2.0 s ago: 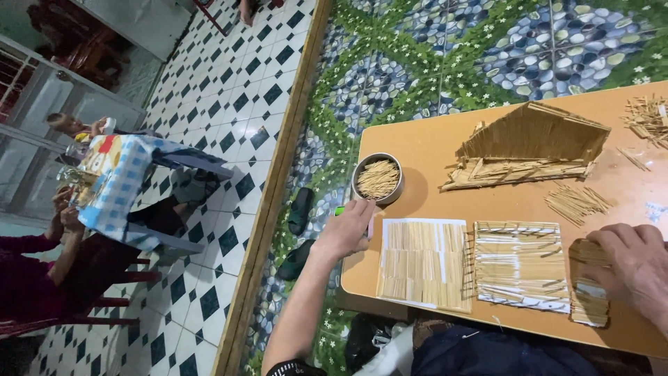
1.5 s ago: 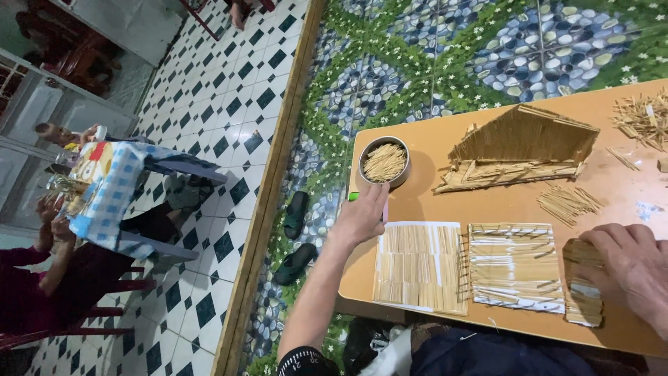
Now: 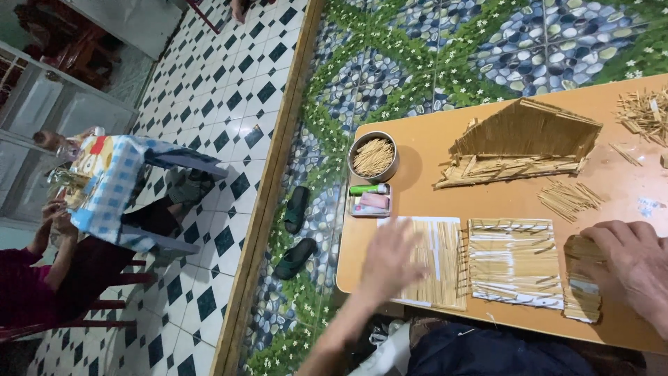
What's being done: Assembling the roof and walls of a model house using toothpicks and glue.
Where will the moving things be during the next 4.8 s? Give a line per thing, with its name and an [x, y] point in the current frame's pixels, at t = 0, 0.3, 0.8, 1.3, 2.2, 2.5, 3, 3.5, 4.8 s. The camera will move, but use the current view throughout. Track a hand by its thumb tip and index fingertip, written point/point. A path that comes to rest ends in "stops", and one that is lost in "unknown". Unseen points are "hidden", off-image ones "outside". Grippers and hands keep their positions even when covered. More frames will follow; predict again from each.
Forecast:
white sheet covered in toothpick rows: [426, 261] [421, 263] [419, 261] [419, 261] [405, 257] [403, 257] [405, 256] [400, 250] [394, 253]
toothpick roof panel with stick frame: [515, 262] [515, 262] [515, 262] [515, 262] [515, 262] [513, 258] [503, 253] [505, 254] [504, 263]
left hand: [433, 269]/[420, 232] [437, 301]/[428, 257] [406, 267]/[391, 231] [402, 247]/[383, 215] [464, 298]/[451, 234] [488, 297]/[476, 252] [468, 282]/[468, 235] [447, 248]/[467, 222] [428, 266]/[439, 243]
right hand: [587, 268]/[587, 234] [584, 268]/[586, 233] [583, 266]/[586, 231] [585, 268]/[589, 233] [571, 266]/[573, 228] [565, 267]/[570, 230] [571, 266]/[572, 229] [566, 268]/[569, 232] [554, 262]/[553, 245]

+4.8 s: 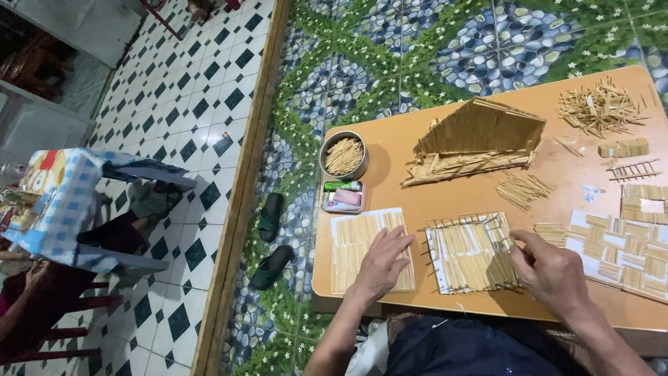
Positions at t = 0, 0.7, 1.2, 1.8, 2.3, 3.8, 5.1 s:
toothpick roof panel with stick frame: [473, 253] [464, 250] [464, 248] [473, 249] [475, 249] [484, 243] [484, 243]
narrow toothpick strip with white patch: [550, 234] [550, 234] [550, 234] [550, 234] [550, 234] [565, 268] [605, 282]
left hand: [404, 262]/[412, 238] [420, 265]/[424, 241] [415, 262]/[414, 237] [459, 290]/[444, 254] [453, 284]/[445, 253] [476, 288]/[459, 251] [479, 279]/[473, 250]
right hand: [517, 249]/[516, 233] [504, 252]/[506, 235] [539, 245]/[546, 231] [515, 256]/[513, 232] [519, 249]/[515, 225] [547, 283]/[528, 222] [503, 269]/[501, 267]

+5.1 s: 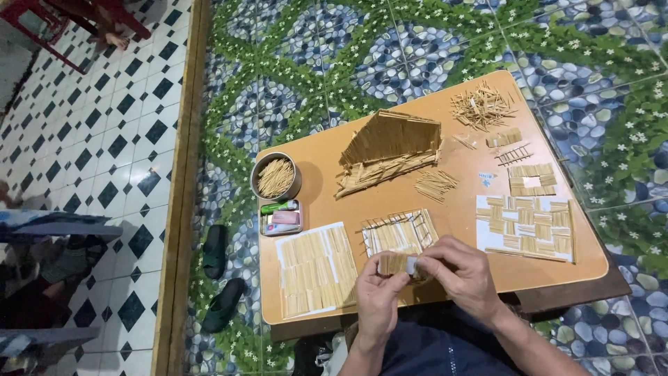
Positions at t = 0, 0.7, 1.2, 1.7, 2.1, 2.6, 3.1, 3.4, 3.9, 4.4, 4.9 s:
narrow toothpick strip with white patch: [407, 265] [376, 265] [364, 255] [347, 260] [344, 265] [340, 264] [322, 267] [329, 267] [339, 267] [348, 261] [355, 259]
small bunch of toothpicks: [464, 142] [464, 142] [463, 147] [458, 174] [453, 185] hidden hidden hidden hidden hidden hidden
left hand: [404, 278]/[396, 252] [385, 266]/[383, 253] stops
right hand: [421, 264]/[419, 263] [472, 169]/[475, 176] [477, 142]/[476, 148] [458, 174]/[469, 174] [461, 180]/[459, 177] [437, 174]/[427, 172] [459, 171]/[441, 166] [472, 181]/[461, 177] [486, 147]/[472, 148] [492, 127]/[478, 127] [502, 134]/[487, 133]

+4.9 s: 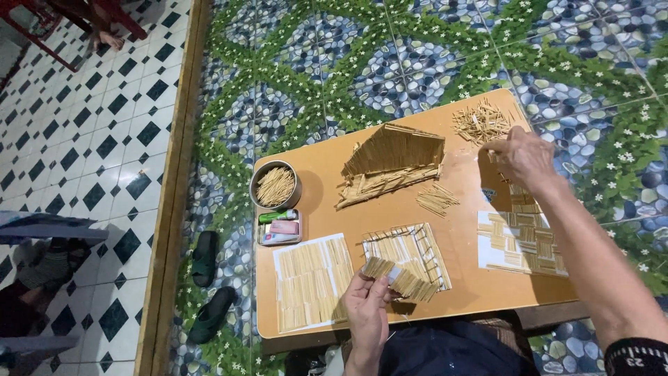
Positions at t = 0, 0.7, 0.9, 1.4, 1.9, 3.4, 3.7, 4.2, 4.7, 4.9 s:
right hand: [499, 148]/[484, 147] [516, 136]/[518, 125] [512, 128]/[506, 117] [498, 146]/[505, 121] [481, 155]/[498, 102] [492, 99]/[490, 97] [488, 97]/[486, 106] [511, 92]/[499, 103] [516, 97]/[504, 113] [513, 89]/[499, 105]

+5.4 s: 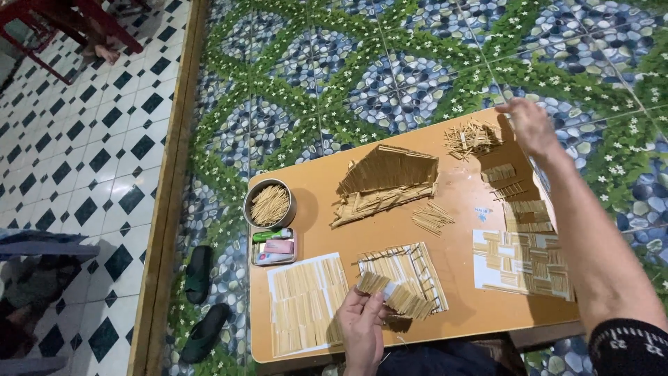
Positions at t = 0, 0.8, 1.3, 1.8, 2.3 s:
narrow toothpick strip with white patch: [395, 294] [415, 297] [411, 296] stops
left hand: [379, 296]/[378, 286] [397, 301]/[398, 285] [397, 302]/[392, 308] [409, 315]/[405, 283] [409, 317]/[403, 277]
right hand: [515, 100]/[497, 110] [426, 321]/[431, 289] [421, 319]/[432, 290] [424, 323]/[426, 289] [427, 329]/[433, 286]

